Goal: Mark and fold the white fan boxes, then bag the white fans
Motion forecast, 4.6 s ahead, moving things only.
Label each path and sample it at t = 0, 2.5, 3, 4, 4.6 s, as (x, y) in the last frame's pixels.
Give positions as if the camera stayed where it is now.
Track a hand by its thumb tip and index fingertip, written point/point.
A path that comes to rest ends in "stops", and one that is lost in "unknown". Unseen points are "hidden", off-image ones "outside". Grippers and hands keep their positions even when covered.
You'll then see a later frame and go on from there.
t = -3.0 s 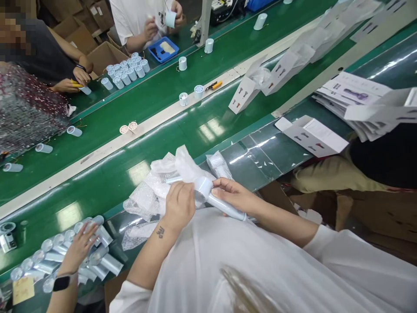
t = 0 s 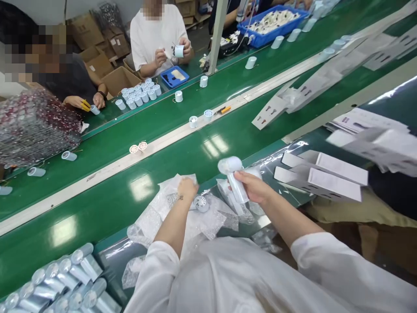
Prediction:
white handheld fan: (235, 180) (256, 189) stops
white handheld fan: hidden (121, 270) (173, 247) (202, 230) (200, 259)
translucent bubble bag: (180, 183) (257, 190) stops
translucent bubble bag: (134, 271) (134, 271) (133, 286) (171, 230) (165, 222)
left hand: (198, 184)/(194, 184) (130, 285)/(136, 292) (150, 272)/(150, 274) (166, 248)/(159, 237) (175, 229)/(180, 228)
right hand: (230, 176)/(230, 176) (190, 223)/(190, 217) (170, 250)/(167, 240) (200, 228)/(197, 229) (201, 266)/(185, 229)

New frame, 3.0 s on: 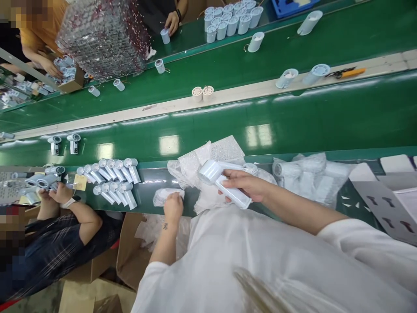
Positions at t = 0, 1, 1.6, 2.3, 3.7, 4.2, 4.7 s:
white handheld fan: (224, 183) (256, 185) (255, 203) (273, 203) (312, 213) (307, 181) (304, 166)
translucent bubble bag: (167, 197) (219, 173) (231, 160) (237, 153) (323, 198) (312, 177) (307, 168)
left hand: (182, 195)/(181, 196) (208, 183)/(201, 174) (238, 168)/(235, 172) (238, 182)/(242, 176) (283, 203)/(276, 214) (237, 199)/(235, 201) unknown
right hand: (223, 182)/(217, 176) (254, 182)/(247, 182) (259, 205)/(236, 177) (267, 196)/(257, 182) (361, 228)/(366, 237) unknown

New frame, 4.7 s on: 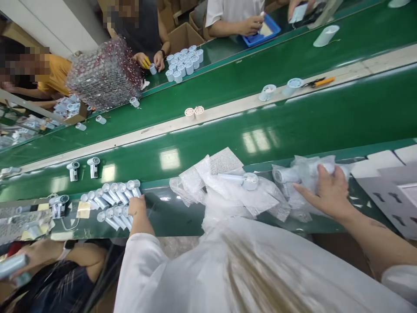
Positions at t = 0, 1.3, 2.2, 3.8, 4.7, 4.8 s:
white handheld fan: (303, 172) (333, 182) stops
white handheld fan: hidden (287, 162) (332, 229) (343, 180) stops
white handheld fan: hidden hidden hidden (157, 181) (231, 193) (241, 194)
translucent bubble bag: (306, 174) (331, 184) stops
translucent bubble bag: (225, 162) (242, 156) (305, 213) (350, 180) stops
translucent bubble bag: hidden hidden hidden (205, 166) (205, 178) (207, 185)
right hand: (294, 184)/(319, 166) (274, 163)/(259, 161) (325, 224)/(341, 237) (253, 177)/(252, 184) (233, 188)/(216, 179) (237, 188)/(223, 183)

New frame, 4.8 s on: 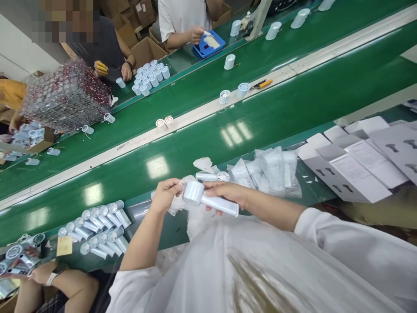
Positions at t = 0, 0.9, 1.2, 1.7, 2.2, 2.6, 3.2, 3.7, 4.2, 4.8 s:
white handheld fan: (208, 199) (232, 210) (239, 214) (236, 211) (239, 206) (213, 180) (188, 132) (202, 131) (197, 135) (209, 131)
translucent bubble bag: (180, 196) (211, 201) (230, 213) (237, 211) (248, 214) (226, 184) (200, 129) (206, 130) (199, 135) (209, 131)
white fan box: hidden hidden hidden (335, 163) (335, 163) (335, 163) (299, 97) (243, 122) (244, 119) (306, 104)
white fan box: hidden hidden hidden hidden hidden hidden (369, 145) (369, 145) (369, 145) (342, 137)
left hand: (186, 184)/(187, 187) (223, 222)/(228, 223) (229, 219)/(232, 211) (240, 213)/(241, 213) (272, 218)/(263, 195) (265, 166)/(264, 156) (238, 86)/(227, 88) (234, 113)/(241, 114) (241, 122)/(238, 124) (281, 173)/(292, 173)

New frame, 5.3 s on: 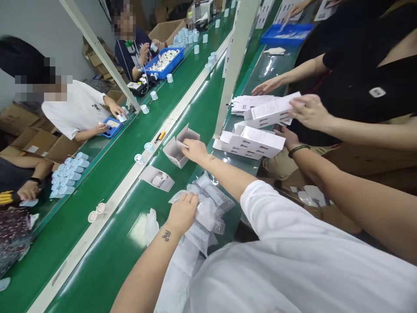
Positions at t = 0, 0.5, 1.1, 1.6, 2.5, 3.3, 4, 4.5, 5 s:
white handheld fan: (215, 193) (215, 193) (215, 193) (215, 193) (187, 109) (195, 109) stops
white handheld fan: (192, 202) (162, 133) (174, 135) (181, 143) (190, 125) stops
translucent bubble bag: (215, 193) (215, 193) (215, 193) (215, 193) (188, 109) (196, 109) stops
translucent bubble bag: (194, 203) (162, 133) (174, 135) (181, 143) (190, 125) stops
crumpled translucent bubble bag: (152, 226) (152, 226) (152, 226) (152, 226) (152, 226) (152, 226) (152, 226) (152, 226) (172, 201)
white fan box: (181, 148) (179, 147) (182, 141) (180, 135) (190, 130) stops
white fan box: hidden hidden hidden hidden (197, 128) (195, 115) (194, 106) (197, 111) (197, 111)
white fan box: hidden hidden hidden hidden (266, 140) (266, 140) (266, 140) (261, 142) (214, 159)
left hand: (192, 208)/(197, 204) (164, 142)/(155, 133) (179, 141)/(171, 136) (206, 168)/(207, 166) (184, 112)/(176, 109) (192, 112)/(191, 107) (191, 125)/(188, 125) (153, 210)/(154, 214) (174, 214)/(174, 210)
right hand: (183, 148)/(184, 148) (179, 141)/(178, 142) (182, 140)/(181, 140) (183, 141)/(182, 135) (194, 119)/(189, 117) unknown

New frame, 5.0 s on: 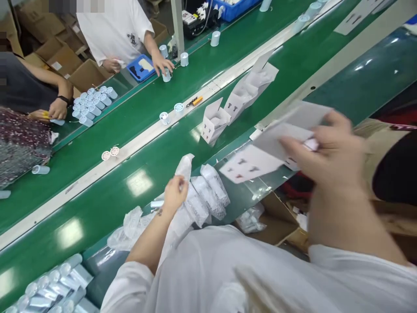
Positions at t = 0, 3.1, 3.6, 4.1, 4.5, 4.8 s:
white handheld fan: (206, 196) (169, 128) (194, 120) (202, 108) (207, 108) (210, 113)
translucent bubble bag: (207, 197) (169, 128) (195, 120) (203, 107) (207, 108) (210, 113)
crumpled translucent bubble bag: (184, 170) (207, 151) stops
white fan box: (274, 146) (168, 161) stops
white fan box: hidden (178, 138) (197, 127) (205, 109) (211, 107) (213, 112)
left hand: (184, 183)/(185, 179) (163, 133)/(165, 129) (192, 118)/(200, 119) (204, 103)/(206, 92) (206, 94)/(215, 93) (213, 105)/(219, 108)
right hand: (287, 141)/(290, 152) (172, 123)/(175, 126) (199, 118)/(198, 123) unknown

